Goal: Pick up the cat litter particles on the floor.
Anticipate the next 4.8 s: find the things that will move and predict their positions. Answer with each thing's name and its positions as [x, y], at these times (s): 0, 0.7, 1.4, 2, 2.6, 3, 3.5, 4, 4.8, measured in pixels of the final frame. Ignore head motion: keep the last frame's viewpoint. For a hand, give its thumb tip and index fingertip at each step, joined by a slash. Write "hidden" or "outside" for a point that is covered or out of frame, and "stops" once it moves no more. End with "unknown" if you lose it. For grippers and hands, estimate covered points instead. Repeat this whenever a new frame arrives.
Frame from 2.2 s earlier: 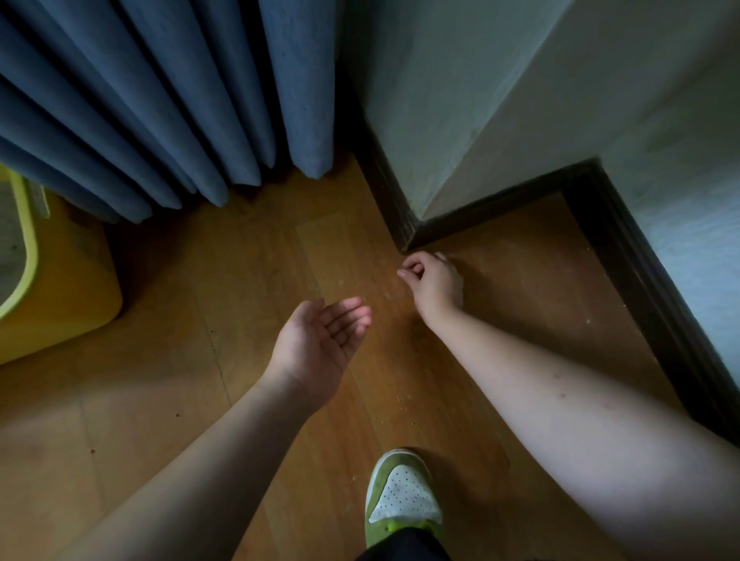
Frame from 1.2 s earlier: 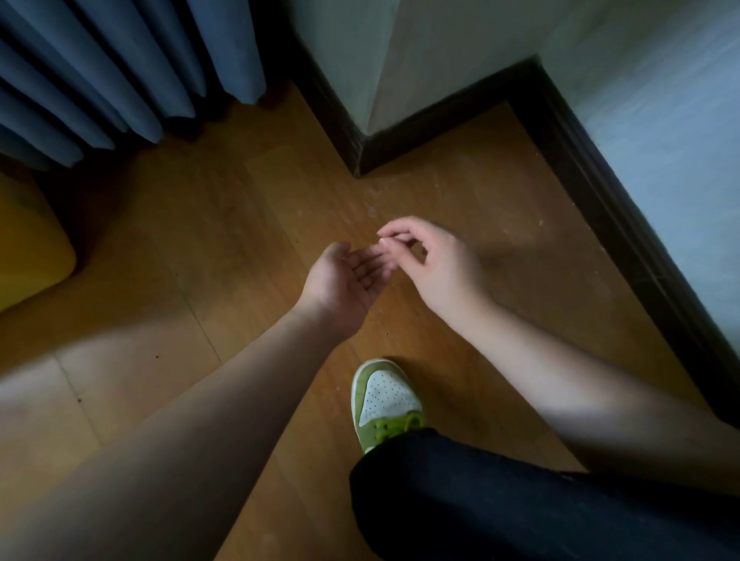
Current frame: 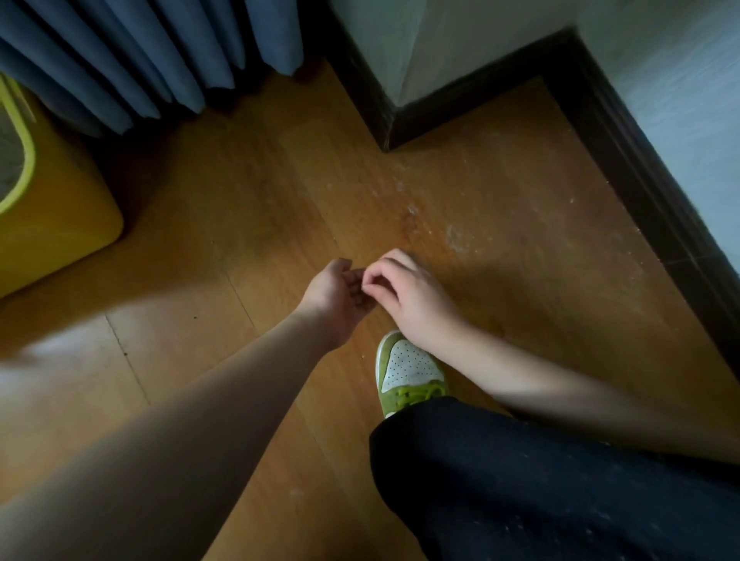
small bunch of cat litter particles: hidden hidden hidden hidden [263, 275] [256, 280] [228, 281] [191, 309] [183, 311]
left hand: [351, 265]/[378, 275] [316, 286]/[346, 292] [316, 277]/[334, 283] [301, 264]/[331, 266] [245, 261]/[280, 254] [239, 266]/[272, 258] [209, 270]/[241, 258] [166, 298]/[199, 278] [156, 295]/[181, 277]
right hand: [367, 284]/[367, 283] [380, 303]/[381, 296] [331, 278]/[327, 281] [317, 262]/[319, 254] [322, 212]/[325, 206] [303, 195]/[302, 192] [285, 197]/[275, 203] [209, 246]/[209, 233] [151, 289]/[152, 292]

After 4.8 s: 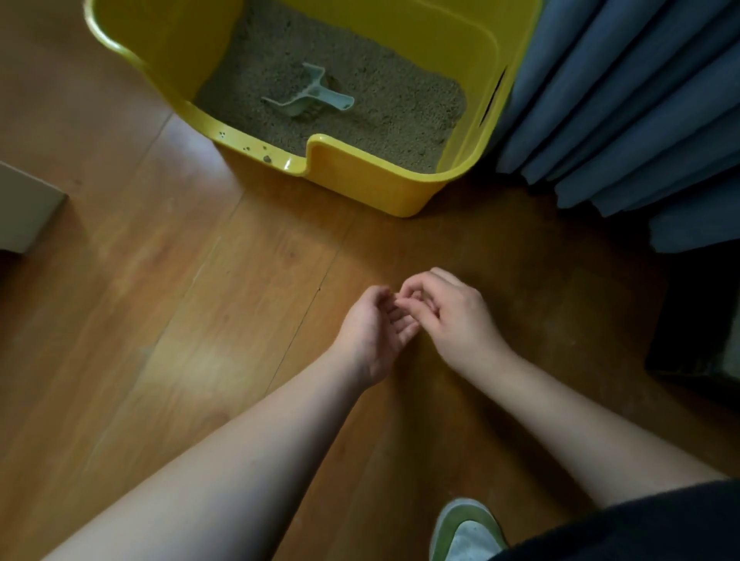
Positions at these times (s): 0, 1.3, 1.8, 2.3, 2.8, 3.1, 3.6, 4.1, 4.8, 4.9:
small bunch of cat litter particles: [391, 320] [256, 345] [301, 307] [326, 300] [336, 304] [337, 305] [338, 304] [338, 302] [327, 295] [323, 296]
left hand: [389, 292]/[416, 297] [244, 327]/[269, 318] [287, 288]/[313, 284] [313, 282]/[342, 279] [322, 286]/[352, 284] [324, 286]/[353, 285] [323, 287]/[352, 285] [324, 285]/[353, 283] [314, 279]/[344, 278] [311, 278]/[340, 279]
right hand: [405, 299]/[403, 300] [298, 288]/[300, 287] [327, 245]/[325, 249] [371, 249]/[383, 210] [375, 246]/[382, 211] [371, 244]/[379, 208] [370, 242]/[381, 209] [369, 244]/[375, 219] [388, 237]/[385, 242] [388, 254]/[385, 263]

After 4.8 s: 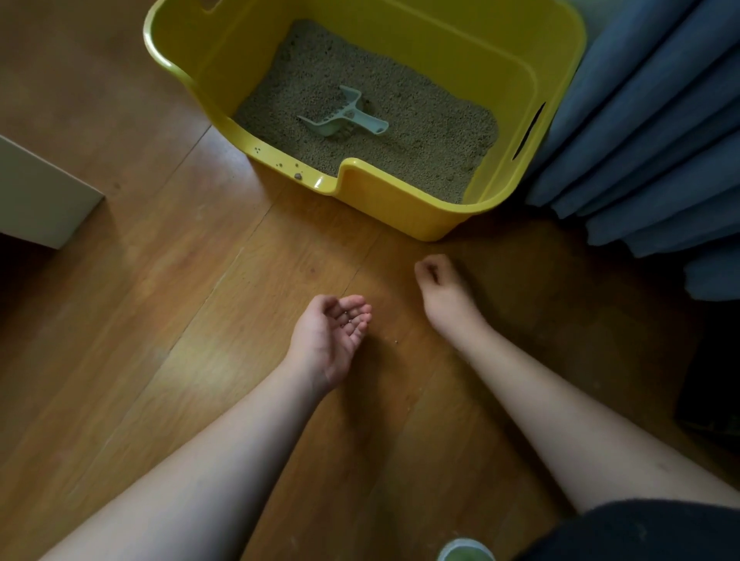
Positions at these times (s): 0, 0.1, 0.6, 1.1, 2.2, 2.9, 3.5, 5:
small bunch of cat litter particles: [349, 317] [345, 318] [341, 341] [346, 337] [380, 325] [457, 336] [515, 397] [569, 486]
left hand: [337, 299]/[367, 301] [335, 298]/[364, 302] [332, 321]/[358, 327] [337, 317]/[363, 324] [369, 307]/[402, 309] [450, 318]/[487, 329] [514, 373]/[557, 401] [568, 457]/[618, 507]
right hand: [415, 264]/[411, 268] [414, 281]/[410, 291] [429, 303]/[447, 335] [415, 323]/[418, 346] [470, 315]/[479, 326] [544, 329]/[530, 349] [684, 461]/[652, 447] outside

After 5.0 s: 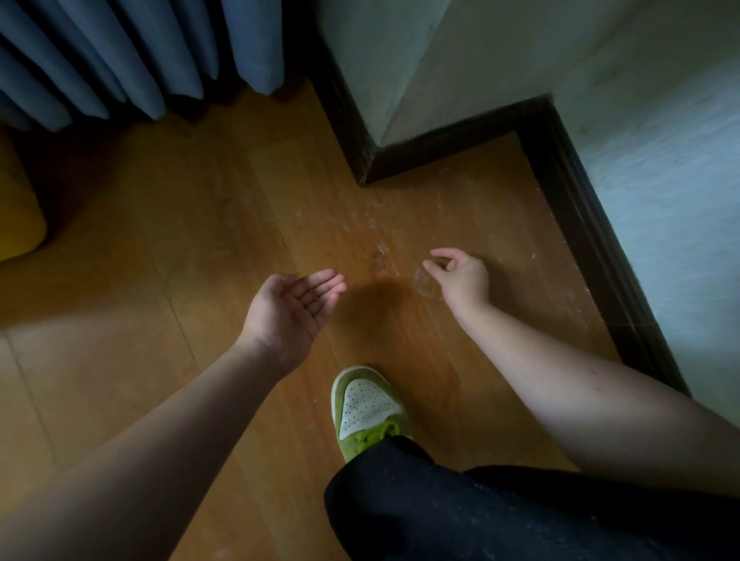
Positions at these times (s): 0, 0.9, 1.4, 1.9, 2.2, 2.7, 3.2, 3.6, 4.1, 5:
small bunch of cat litter particles: [313, 297] [279, 285] [276, 279] [324, 308] [358, 327] [363, 313] [351, 310] [353, 309] [362, 316] [342, 293]
left hand: [300, 280]/[341, 277] [264, 273]/[303, 264] [259, 266]/[301, 255] [313, 293]/[352, 290] [346, 310]/[385, 312] [351, 296]/[396, 301] [339, 293]/[383, 295] [342, 292]/[385, 294] [351, 302]/[394, 306] [330, 280]/[372, 280]
right hand: [427, 260]/[430, 253] [414, 243]/[420, 244] [436, 220]/[430, 222] [468, 264]/[467, 282] [473, 293]/[475, 306] [454, 289]/[458, 287] [442, 295]/[445, 298] [493, 291]/[493, 300] [497, 298]/[481, 311] [465, 295]/[460, 300]

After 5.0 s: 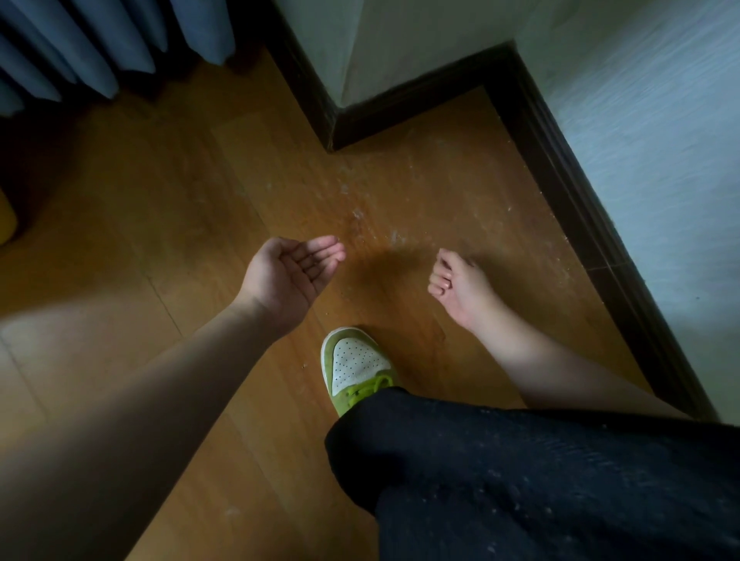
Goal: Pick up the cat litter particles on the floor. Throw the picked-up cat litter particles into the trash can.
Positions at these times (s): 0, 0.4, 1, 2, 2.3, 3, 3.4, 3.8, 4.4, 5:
small bunch of cat litter particles: [313, 260] [281, 268] [260, 277] [260, 261] [268, 240] [223, 193] outside hidden hidden hidden
left hand: [301, 249]/[341, 244] [267, 255]/[308, 251] [246, 265]/[287, 258] [240, 248]/[282, 234] [246, 231]/[289, 213] [198, 193]/[241, 160] outside unknown
right hand: [439, 255]/[435, 261] [395, 289]/[401, 297] [323, 324]/[322, 312] [328, 218]/[314, 237] [317, 189]/[312, 220] [332, 121]/[307, 119] [230, 52]/[144, 44] unknown

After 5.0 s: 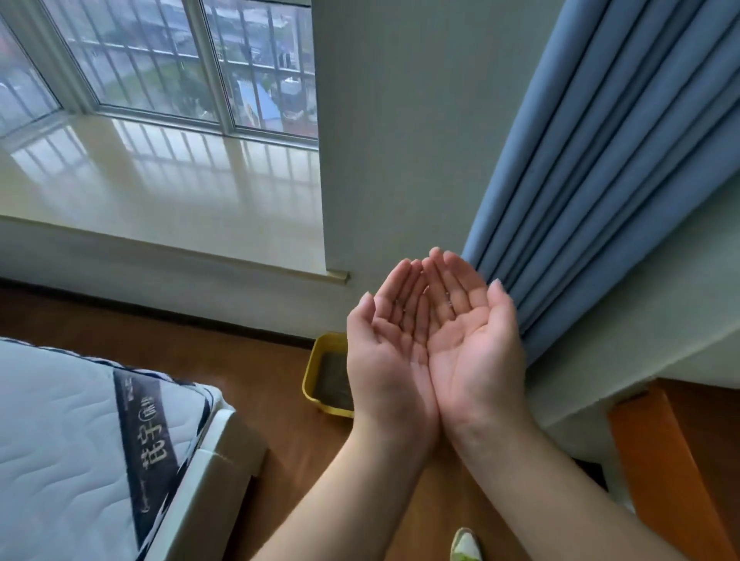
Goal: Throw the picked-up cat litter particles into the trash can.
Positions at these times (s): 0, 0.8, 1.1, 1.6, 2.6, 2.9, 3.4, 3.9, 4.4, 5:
small bunch of cat litter particles: [402, 312] outside hidden hidden hidden hidden hidden hidden hidden hidden
small bunch of cat litter particles: [449, 297] outside hidden hidden hidden hidden hidden hidden hidden hidden
left hand: [369, 301]/[415, 272] [701, 415]/outside unknown
right hand: [489, 285]/[444, 256] outside unknown

